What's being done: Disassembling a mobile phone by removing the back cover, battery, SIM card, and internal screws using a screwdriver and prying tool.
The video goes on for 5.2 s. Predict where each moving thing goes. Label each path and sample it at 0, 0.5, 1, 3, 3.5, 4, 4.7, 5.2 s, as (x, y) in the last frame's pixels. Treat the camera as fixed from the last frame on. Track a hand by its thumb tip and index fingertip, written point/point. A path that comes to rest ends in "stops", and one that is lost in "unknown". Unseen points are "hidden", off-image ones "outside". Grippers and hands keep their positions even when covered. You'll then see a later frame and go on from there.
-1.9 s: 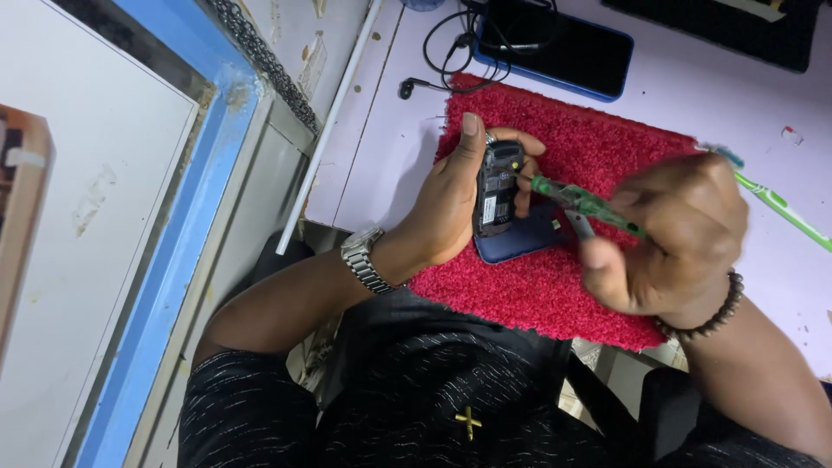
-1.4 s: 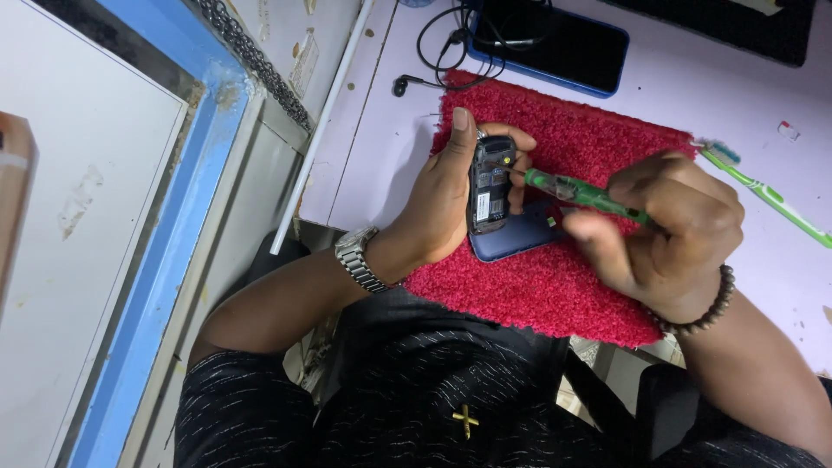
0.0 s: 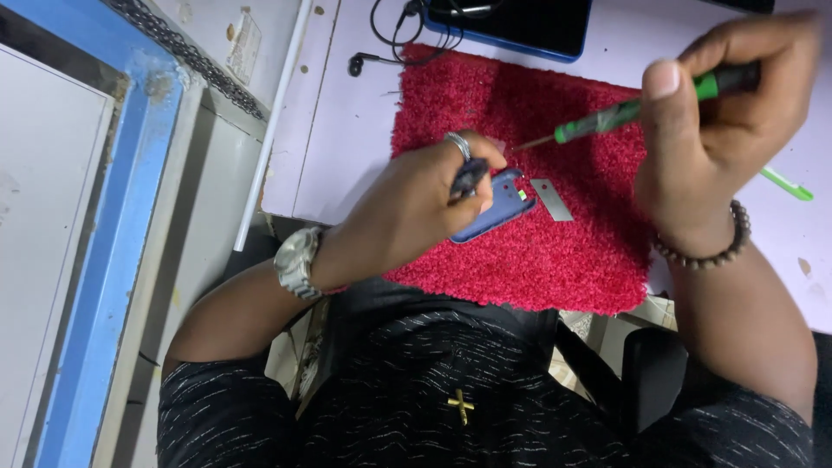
black phone body: (468, 179) (419, 138) (418, 141) (442, 142) (443, 143) (478, 142) (445, 137) (430, 141)
green screwdriver: (637, 112) (591, 144) (513, 209) (466, 73) (474, 65) (531, 116) (597, 170) (539, 195)
left hand: (481, 190)/(494, 166) (385, 69)/(451, 86) (377, 75)/(443, 88) (489, 143)/(474, 88) (489, 141)/(481, 84) (519, 176)/(515, 126) (403, 82)/(446, 79) (392, 89)/(434, 87)
right hand: (671, 62)/(696, 64) (633, 137)/(663, 143) (524, 210)/(545, 221) outside unknown

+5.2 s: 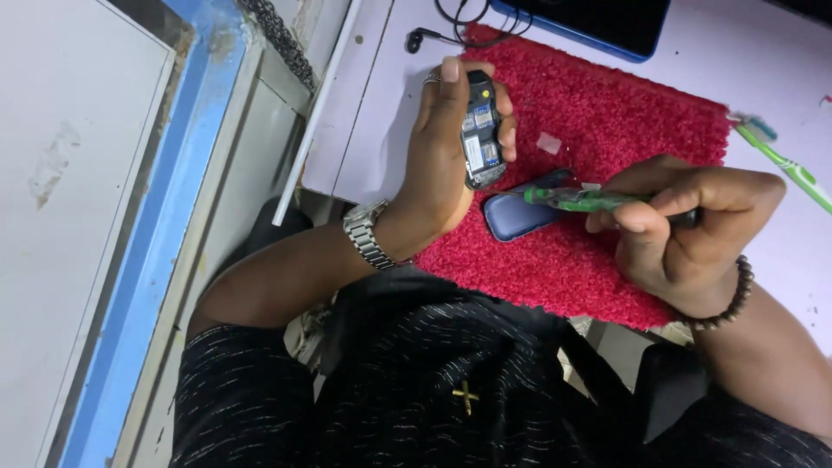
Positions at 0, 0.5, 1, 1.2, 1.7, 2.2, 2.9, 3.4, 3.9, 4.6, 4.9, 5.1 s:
black phone body: (481, 131) (483, 130) (483, 129) (482, 128) (483, 129) (481, 128) (482, 128) (481, 127) (482, 125) (515, 143) (500, 141) (496, 151)
green screwdriver: (591, 202) (588, 198) (579, 204) (569, 210) (574, 209) (571, 204) (573, 202) (563, 204) (565, 204) (632, 231) (621, 230) (633, 227)
left hand: (451, 71)/(492, 74) (453, 70)/(492, 76) (454, 68)/(491, 73) (453, 70)/(489, 75) (457, 69)/(490, 74) (455, 68)/(489, 73) (454, 67)/(489, 75) (452, 70)/(487, 72) (457, 67)/(492, 72) (525, 81)/(545, 70) (490, 75)/(524, 81) (519, 101)/(525, 96)
right hand: (625, 207)/(648, 216) (622, 205)/(645, 227) (585, 219)/(599, 220) (579, 221)/(578, 219) (583, 214)/(587, 227) (585, 218)/(595, 221) (582, 212)/(586, 213) (572, 223)/(598, 240) (562, 224)/(603, 232) (616, 232)/(627, 234) (635, 230)/(676, 242) (659, 229)/(702, 244)

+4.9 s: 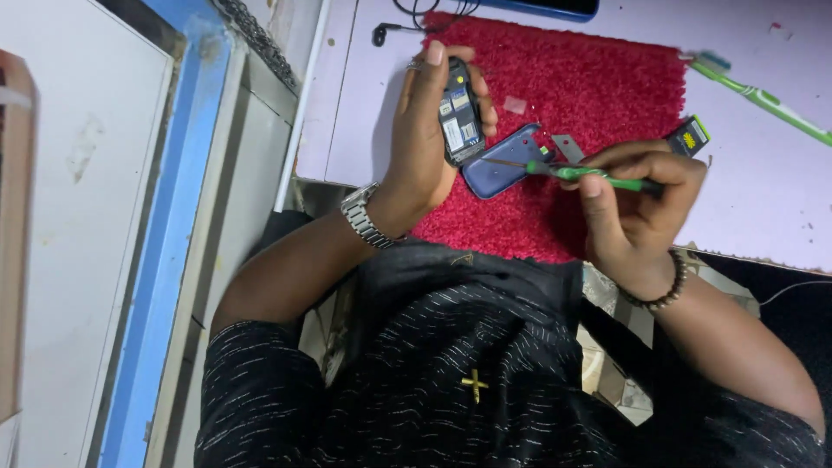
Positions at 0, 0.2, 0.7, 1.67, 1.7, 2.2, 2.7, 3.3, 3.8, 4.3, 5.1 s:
green screwdriver: (580, 174) (592, 167) (567, 176) (533, 162) (529, 161) (559, 135) (533, 156) (531, 146) (549, 153) (539, 149) (658, 176)
left hand: (436, 55)/(472, 59) (465, 73)/(474, 71) (476, 75)/(477, 72) (472, 77)/(471, 69) (471, 76)/(471, 68) (457, 65)/(458, 74) (448, 59)/(453, 61) (455, 68)/(462, 72) stops
right hand: (592, 172)/(629, 175) (615, 169)/(654, 174) (576, 203)/(602, 207) (532, 197)/(561, 199) (535, 184)/(557, 194) (499, 195)/(534, 173) (521, 195)/(537, 162) (526, 174)/(550, 168) (538, 172)/(562, 175) (530, 171)/(550, 172) (663, 120)/(684, 91)

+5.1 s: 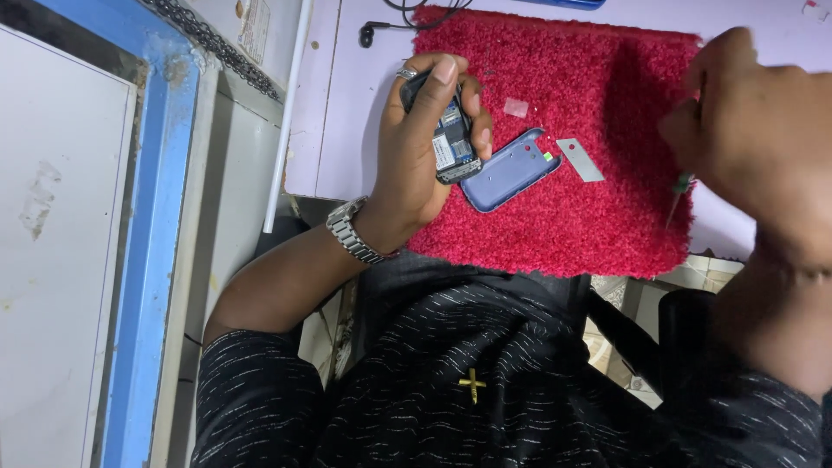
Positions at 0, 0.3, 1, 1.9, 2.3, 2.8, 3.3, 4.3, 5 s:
black phone body: (446, 127) (447, 128) (450, 130) (462, 119) (481, 126) (470, 126) (477, 148) (482, 165) (492, 159)
green screwdriver: (684, 175) (681, 165) (670, 123) stops
flat metal blade: (580, 160) (580, 160) (503, 171) (627, 121) (627, 121) (613, 111) (612, 109) (553, 154) (540, 145)
left hand: (447, 70)/(462, 74) (451, 71)/(459, 77) (456, 76)/(468, 78) (431, 70)/(481, 64) (459, 64)/(507, 67) (460, 52)/(497, 73) (476, 75)/(525, 114) (444, 82)/(528, 126) (468, 110)/(525, 117)
right hand: (689, 108)/(714, 75) (617, 129)/(653, 105) (507, 179)/(503, 168) (577, 206)/(569, 225) (527, 195)/(509, 166) (605, 145)/(632, 111) (631, 124)/(631, 114) (560, 165)/(566, 155) (540, 162)/(544, 156)

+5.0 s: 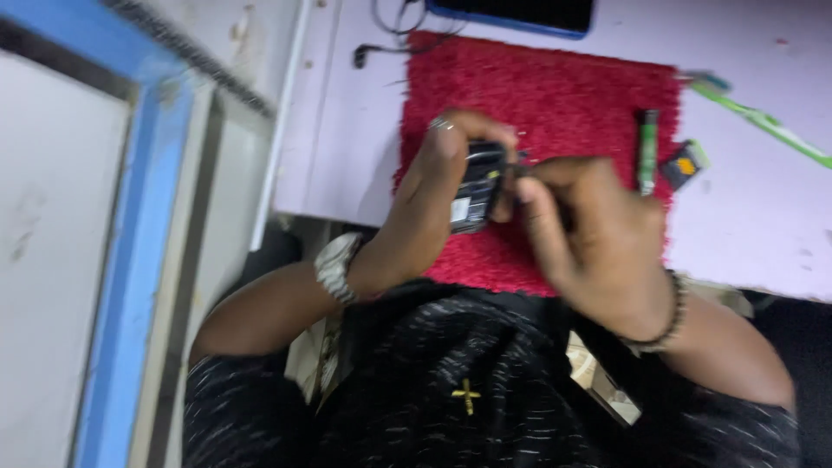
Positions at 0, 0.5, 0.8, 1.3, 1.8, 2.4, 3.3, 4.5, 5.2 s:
black phone body: (476, 187) (462, 215) (476, 213) (465, 199) (458, 198) (456, 199) (457, 197) (446, 176) (424, 137)
flat metal blade: (523, 173) (526, 181) (528, 186) (525, 185) (535, 209) (531, 210) (524, 193) (535, 172) (548, 150)
left hand: (452, 142)/(509, 147) (425, 172)/(472, 173) (461, 146)/(512, 173) (441, 124)/(506, 151) (434, 128)/(494, 155) (435, 143)/(489, 157) (429, 133)/(479, 152) (409, 125)/(470, 126) (379, 80)/(433, 86)
right hand: (522, 190)/(526, 183) (516, 216)/(512, 220) (528, 200)/(528, 206) (535, 192)/(519, 162) (527, 221)/(538, 201) (520, 218)/(545, 197) (517, 191)/(540, 171) (541, 183)/(543, 171) (608, 149)/(667, 112)

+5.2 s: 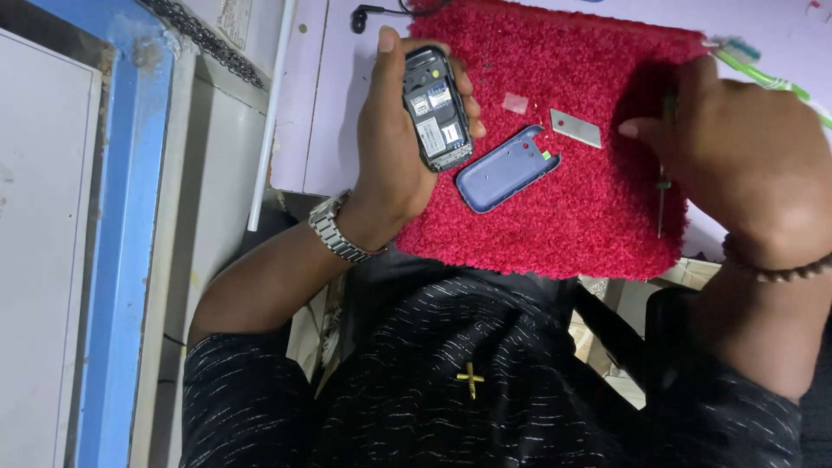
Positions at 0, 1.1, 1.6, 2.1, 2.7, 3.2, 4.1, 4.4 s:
black phone body: (437, 109) (439, 107) (438, 107) (439, 107) (441, 107) (438, 131) (448, 119) (449, 110)
green screwdriver: (667, 149) (574, 152) (569, 175) (565, 179) (604, 175) (595, 132) (705, 42) (669, 65)
left hand: (389, 43)/(446, 52) (387, 47)/(447, 58) (389, 45)/(446, 59) (389, 47)/(448, 58) (393, 44)/(450, 56) (387, 65)/(456, 78) (405, 71)/(463, 60) (402, 50)/(459, 37)
right hand: (628, 124)/(692, 84) (591, 156)/(629, 103) (578, 181)/(596, 158) (553, 182)/(579, 196) (631, 164)/(679, 138) (645, 87)/(653, 85) (739, 30)/(751, 10) (689, 82)/(692, 66)

